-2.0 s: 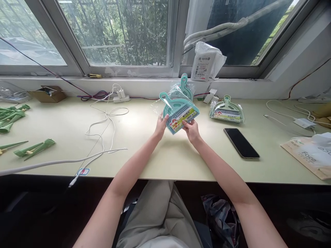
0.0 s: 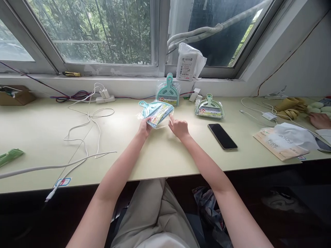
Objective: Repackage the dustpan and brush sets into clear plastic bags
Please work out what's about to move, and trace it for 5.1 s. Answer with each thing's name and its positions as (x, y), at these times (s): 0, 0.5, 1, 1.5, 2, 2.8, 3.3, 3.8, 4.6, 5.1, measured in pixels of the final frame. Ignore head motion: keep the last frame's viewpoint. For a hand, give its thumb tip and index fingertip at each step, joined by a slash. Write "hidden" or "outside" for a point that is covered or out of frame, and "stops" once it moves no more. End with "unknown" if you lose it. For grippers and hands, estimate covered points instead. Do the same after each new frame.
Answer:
bagged teal dustpan and brush set: (157, 112) (159, 115) (159, 117) (160, 116) (161, 116) (160, 115) (160, 115) (158, 115) (160, 119) (162, 117)
left hand: (151, 117)/(151, 115) (150, 117)/(150, 115) (152, 117)/(153, 116) (154, 118)/(155, 117) (154, 118)/(156, 117) (154, 120)/(156, 118) (153, 120)/(155, 118) (150, 120)/(152, 118) (153, 121)/(156, 120) (156, 125)/(159, 122)
right hand: (172, 121)/(171, 114) (178, 122)/(170, 116) (168, 125)/(164, 121) (164, 129)/(162, 123) (163, 130)/(162, 123) (162, 130)/(162, 124) (164, 130)/(162, 122) (173, 121)/(171, 117) (173, 119)/(172, 121) (176, 116)/(177, 119)

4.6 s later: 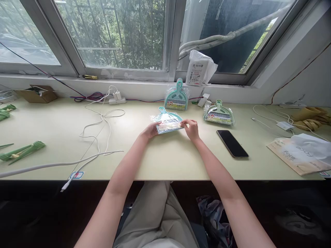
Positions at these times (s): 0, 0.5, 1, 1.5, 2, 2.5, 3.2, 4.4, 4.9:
bagged teal dustpan and brush set: (169, 122) (170, 120) (169, 120) (167, 119) (168, 120) (171, 120) (173, 124) (185, 118) (227, 120)
left hand: (162, 124)/(164, 123) (164, 127)/(167, 124) (161, 125)/(164, 122) (159, 124)/(161, 120) (160, 125)/(164, 122) (165, 128)/(167, 127) (168, 129)/(168, 124) (169, 122)/(169, 120) (169, 124)/(172, 127)
right hand: (182, 123)/(180, 124) (184, 120)/(186, 123) (183, 123)/(185, 121) (183, 124)/(185, 122) (186, 121)/(186, 121) (188, 120)/(189, 122) (183, 124)/(183, 121) (192, 123)/(194, 118) (233, 126)/(236, 123)

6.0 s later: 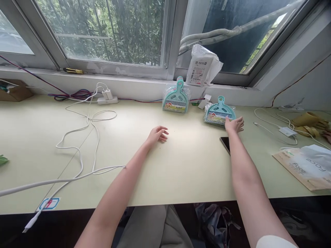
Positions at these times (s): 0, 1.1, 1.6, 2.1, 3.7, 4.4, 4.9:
bagged teal dustpan and brush set: (220, 114) (221, 120) (220, 116) (221, 111) (208, 118) (209, 115) (212, 114)
stack of bagged green and teal dustpan sets: (228, 124) (228, 124) (228, 124) (228, 124) (228, 124) (228, 124) (219, 110)
left hand: (166, 129)/(168, 130) (161, 129)/(164, 128) (162, 130)/(164, 130) (162, 130)/(164, 130) (188, 125)/(185, 119) (196, 118)/(194, 119) (199, 112)/(199, 106)
right hand: (227, 117)/(242, 116) (260, 201)/(239, 187) (209, 127)/(214, 118) (211, 121)/(216, 112) (212, 120)/(222, 121) (208, 124)/(227, 115) (216, 122)/(225, 119)

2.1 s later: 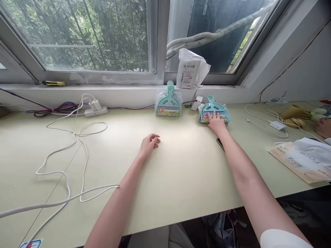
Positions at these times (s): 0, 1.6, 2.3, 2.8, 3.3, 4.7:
bagged teal dustpan and brush set: (214, 112) (203, 121) (203, 118) (205, 116) (207, 123) (175, 144)
stack of bagged green and teal dustpan sets: (203, 112) (203, 112) (203, 112) (199, 120) (202, 125) (173, 131)
left hand: (157, 139)/(160, 138) (184, 131)/(180, 125) (191, 122)/(189, 122) (193, 115)/(193, 109) (197, 123)/(195, 122) (167, 154)/(162, 134)
right hand: (206, 123)/(209, 113) (207, 122)/(217, 122) (203, 127)/(221, 116) (211, 124)/(219, 120) unknown

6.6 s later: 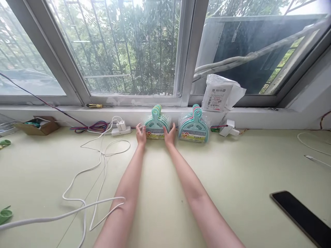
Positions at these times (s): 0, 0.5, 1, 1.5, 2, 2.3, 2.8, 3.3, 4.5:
teal dustpan: (194, 129) (194, 129) (194, 131) (193, 154) (187, 172) (187, 166) (198, 172) (196, 173) (203, 167)
small teal hand brush: (194, 130) (194, 130) (194, 131) (193, 153) (186, 169) (187, 164) (197, 170) (195, 172) (203, 167)
clear plastic bag: (194, 128) (194, 128) (195, 129) (194, 153) (187, 172) (188, 167) (197, 172) (190, 170) (133, 160)
colorful paper label: (193, 138) (193, 138) (193, 139) (194, 165) (189, 186) (192, 181) (213, 188) (210, 188) (222, 186)
left hand: (144, 126)/(141, 124) (143, 131)/(139, 127) (148, 145)/(149, 142) (176, 167)/(173, 156) (180, 175)/(177, 169) (179, 173)/(179, 167) (190, 191)/(191, 182) (174, 169)/(177, 170) (125, 168)/(107, 159)
right hand: (165, 127)/(174, 123) (198, 136)/(206, 134) (206, 141)/(207, 141) (210, 165)/(211, 164) (200, 194)/(197, 192) (204, 188)/(197, 190) (211, 179)/(213, 174) (211, 183)/(211, 171) (219, 178)/(219, 168)

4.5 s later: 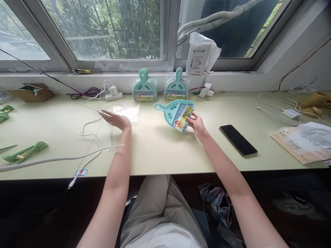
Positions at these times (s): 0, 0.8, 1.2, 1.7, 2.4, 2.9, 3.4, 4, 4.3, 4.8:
teal dustpan: (177, 114) (164, 120) (172, 127) (178, 134) (165, 130) (162, 128) (163, 129) (174, 126) (186, 129) (184, 128)
small teal hand brush: (176, 112) (164, 119) (171, 126) (174, 131) (205, 114) (192, 127) (192, 127) (188, 129) (182, 128) (182, 127)
colorful paper label: (184, 118) (191, 114) (216, 113) stops
left hand: (120, 117)/(104, 109) (153, 113)/(154, 118) (162, 117)/(163, 123) (170, 119)/(171, 126) (157, 120)/(156, 124) (149, 117)/(148, 119) (152, 118)/(150, 124) (164, 123)/(162, 129) (178, 132)/(174, 134) (165, 127)/(169, 124)
right hand: (185, 117)/(188, 113) (195, 114)/(191, 116) (198, 113)/(193, 115) (177, 121)/(176, 124) (204, 108)/(199, 113) (193, 119)/(194, 121) (189, 122)/(192, 123) (185, 122)/(186, 122) (178, 125)/(179, 124) (177, 127)/(177, 126)

